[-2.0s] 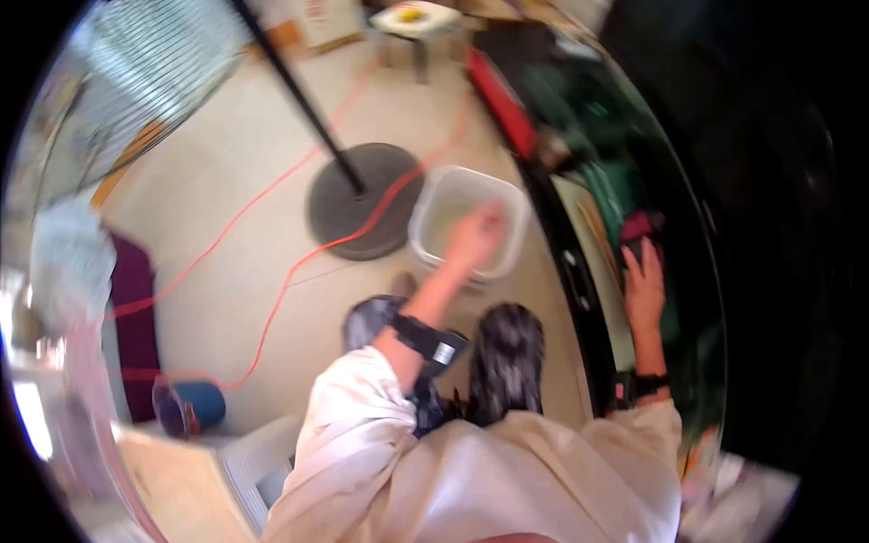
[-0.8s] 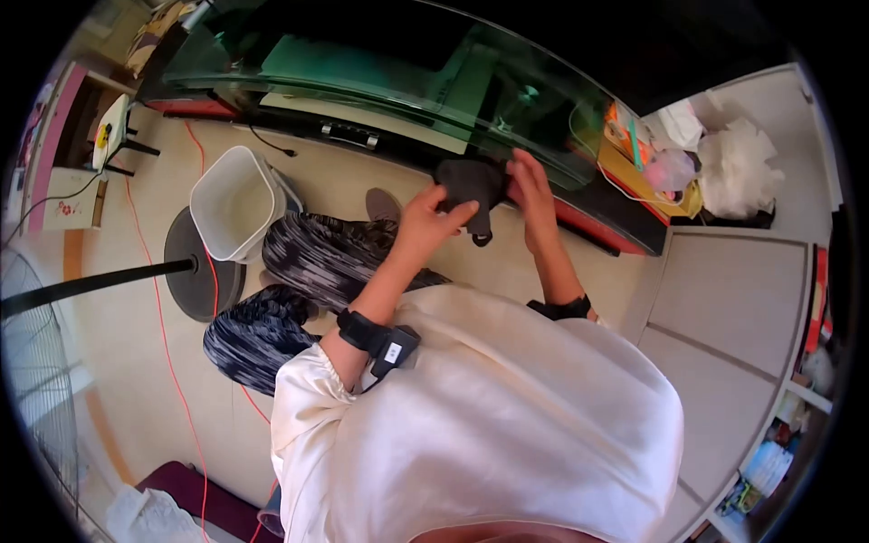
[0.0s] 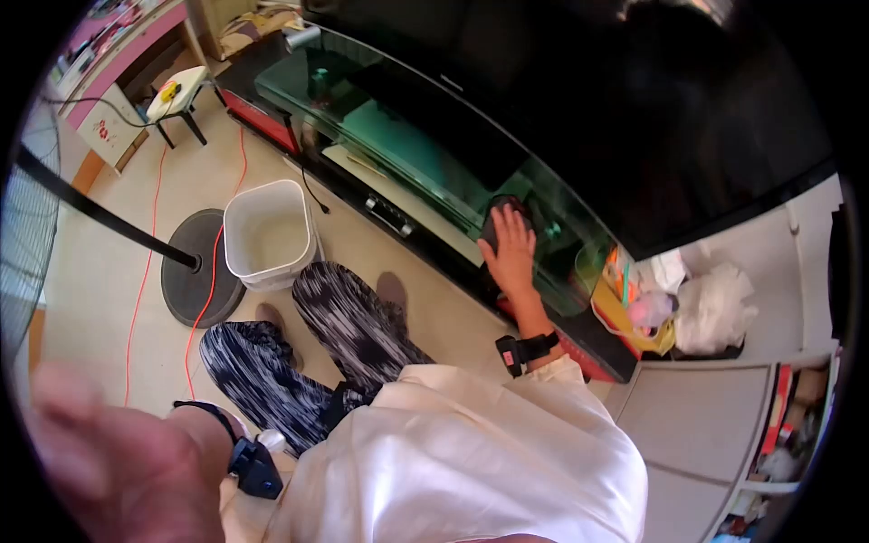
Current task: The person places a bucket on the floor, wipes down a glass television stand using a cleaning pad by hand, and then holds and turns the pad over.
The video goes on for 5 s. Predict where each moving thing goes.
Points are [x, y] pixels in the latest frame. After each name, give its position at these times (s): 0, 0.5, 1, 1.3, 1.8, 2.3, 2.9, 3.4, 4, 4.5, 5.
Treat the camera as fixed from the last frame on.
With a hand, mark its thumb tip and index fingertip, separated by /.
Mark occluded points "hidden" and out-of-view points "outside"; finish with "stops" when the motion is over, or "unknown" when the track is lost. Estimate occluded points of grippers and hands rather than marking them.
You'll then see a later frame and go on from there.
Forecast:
dark grey and red cleaning pad: [506, 221] [495, 221] [499, 220] [501, 220] [555, 221] [523, 205] [564, 250] [524, 212] [523, 226] [499, 245] [385, 170]
right hand: [483, 241]/[498, 211] [473, 240]/[484, 206] [493, 254]/[508, 226] [475, 243]/[487, 210] [530, 222]/[549, 205] [497, 215]/[515, 193] [547, 252]/[565, 235] [502, 214]/[525, 199] [506, 227]/[521, 207] [491, 245]/[494, 220] [387, 188]/[373, 165]

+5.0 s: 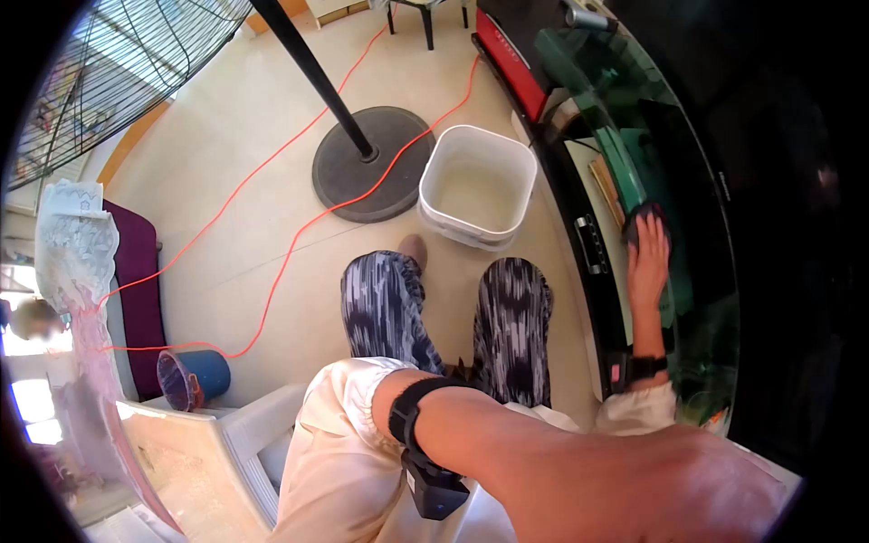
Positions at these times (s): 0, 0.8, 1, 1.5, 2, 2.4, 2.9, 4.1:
dark grey and red cleaning pad: [646, 228] [626, 149] [651, 213] [678, 354] [684, 401] [665, 371] [640, 164] [695, 336]
right hand: [635, 243]/[642, 216] [617, 161]/[620, 132] [643, 226]/[653, 195] [668, 358]/[685, 338] [683, 396]/[700, 385] [670, 371]/[687, 357] [621, 183]/[626, 155] [686, 338]/[705, 323]

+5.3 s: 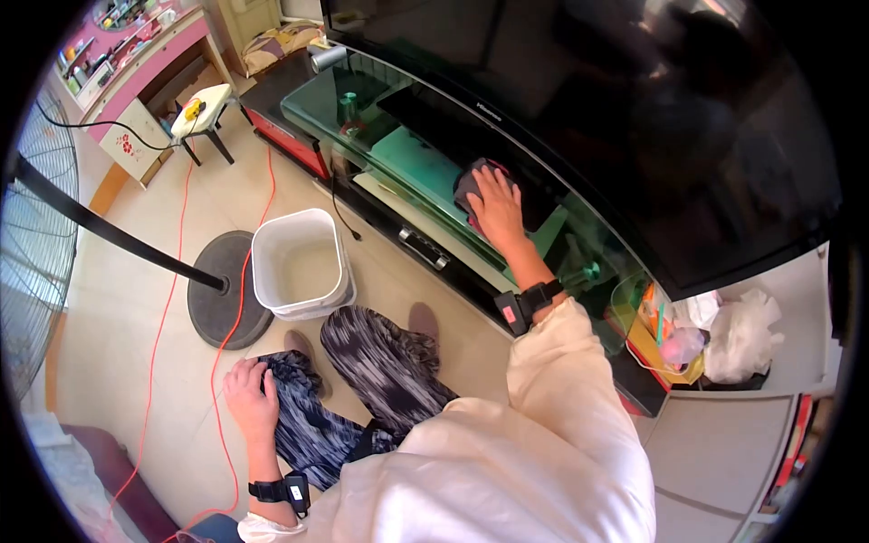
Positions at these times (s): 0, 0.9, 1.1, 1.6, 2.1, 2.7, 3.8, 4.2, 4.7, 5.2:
dark grey and red cleaning pad: [485, 189] [397, 102] [428, 105] [497, 186] [534, 175] [516, 198] [396, 115] [489, 189] [518, 263] [384, 158]
right hand: [474, 197]/[481, 174] [380, 95]/[399, 82] [421, 92]/[445, 84] [483, 194]/[496, 165] [532, 154]/[549, 149] [504, 204]/[515, 175] [381, 122]/[391, 99] [474, 198]/[486, 166] [509, 286]/[512, 254] [375, 175]/[373, 142]

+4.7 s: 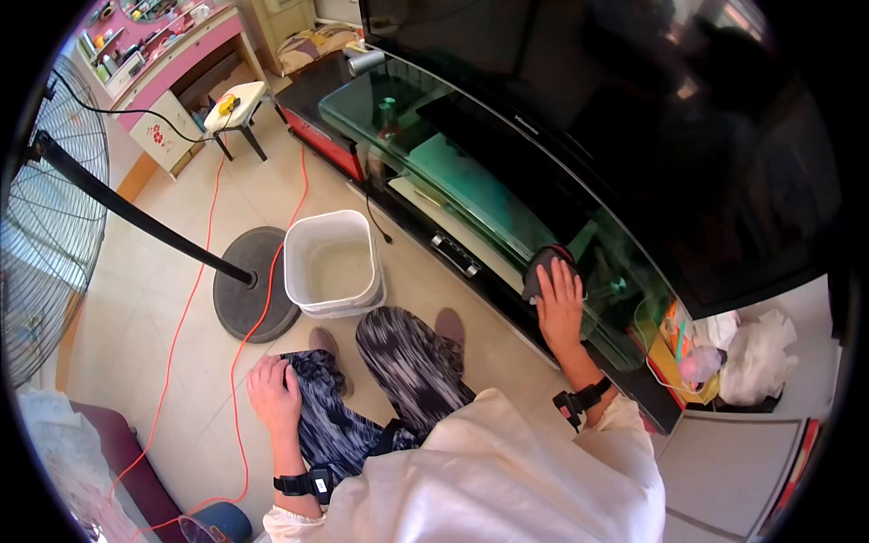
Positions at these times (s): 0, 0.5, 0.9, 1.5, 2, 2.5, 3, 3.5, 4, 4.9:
dark grey and red cleaning pad: [550, 274] [423, 165] [383, 135] [532, 254] [522, 255] [386, 137] [341, 107] [367, 114] [342, 107] [529, 264]
right hand: [540, 296]/[545, 265] [413, 181]/[413, 148] [376, 154]/[372, 121] [526, 280]/[529, 241] [523, 278]/[514, 240] [375, 150]/[385, 115] [335, 123]/[335, 98] [351, 121]/[367, 97] [332, 119]/[339, 92] [535, 285]/[513, 259]

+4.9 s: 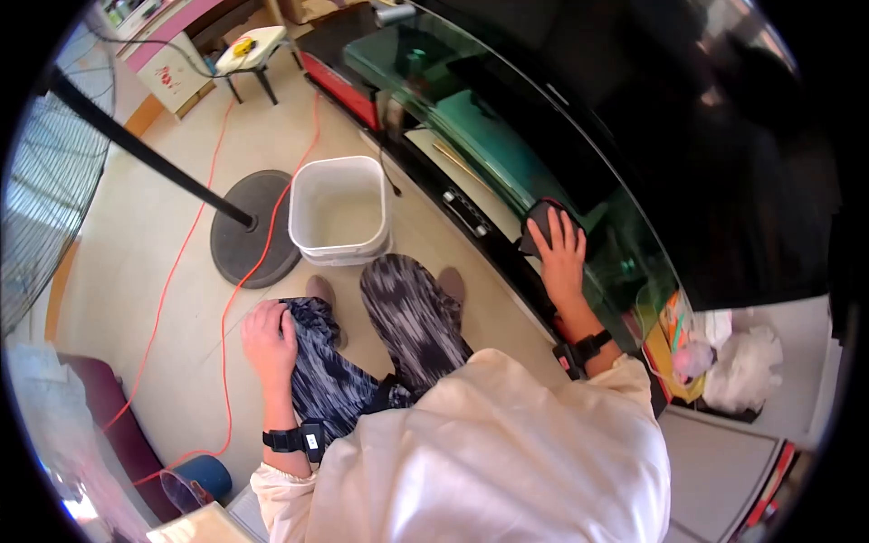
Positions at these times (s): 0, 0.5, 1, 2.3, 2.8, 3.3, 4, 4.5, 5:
dark grey and red cleaning pad: [547, 228] [621, 334] [465, 194] [552, 292] [487, 290] [505, 317] [502, 326] [477, 268] [450, 214]
left hand: [286, 316]/[282, 310] [287, 314]/[284, 306] [291, 309]/[287, 303] [291, 309]/[288, 302] [291, 307]/[288, 302] [295, 348]/[299, 341] outside outside [262, 341]/[239, 316]
right hand: [550, 250]/[533, 221] [606, 351]/[624, 322] [461, 207]/[467, 193] [541, 298]/[549, 286] [495, 282]/[486, 280] [520, 307]/[508, 307] [512, 312]/[503, 314] [477, 263]/[482, 254] [444, 219]/[442, 215]

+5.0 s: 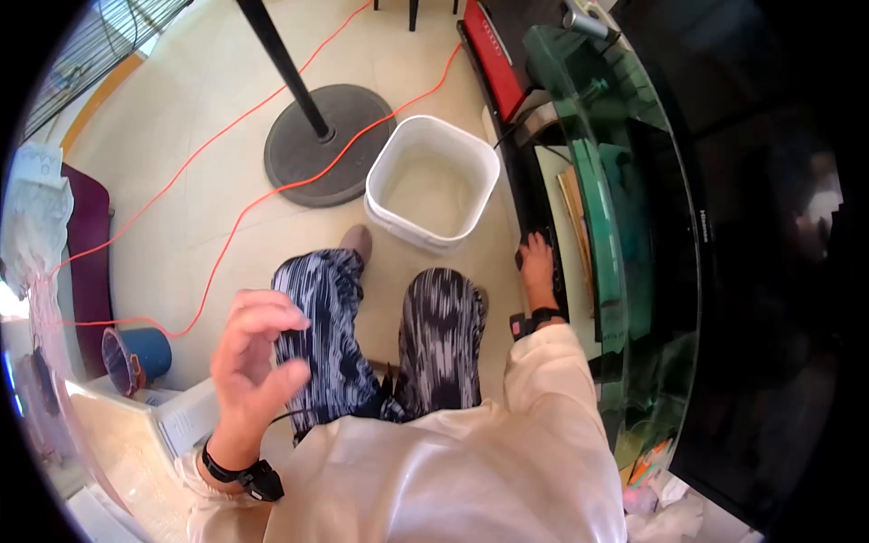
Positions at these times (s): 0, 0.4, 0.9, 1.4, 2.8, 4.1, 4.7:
dark grey and red cleaning pad: [532, 251] [539, 287] [544, 295] [541, 303] [403, 346] [381, 377] [230, 318]
left hand: [312, 372]/[288, 318] [321, 316]/[320, 291] [312, 318]/[308, 293] [313, 322]/[305, 298] [363, 335]/[379, 322] [369, 390]/[379, 373] [241, 329]/[229, 310]
right hand: [524, 253]/[523, 247] [532, 301]/[532, 296] [543, 309]/[538, 293] [546, 304]/[556, 295] [443, 348]/[430, 327] [432, 357]/[433, 325] [430, 240]/[430, 234]

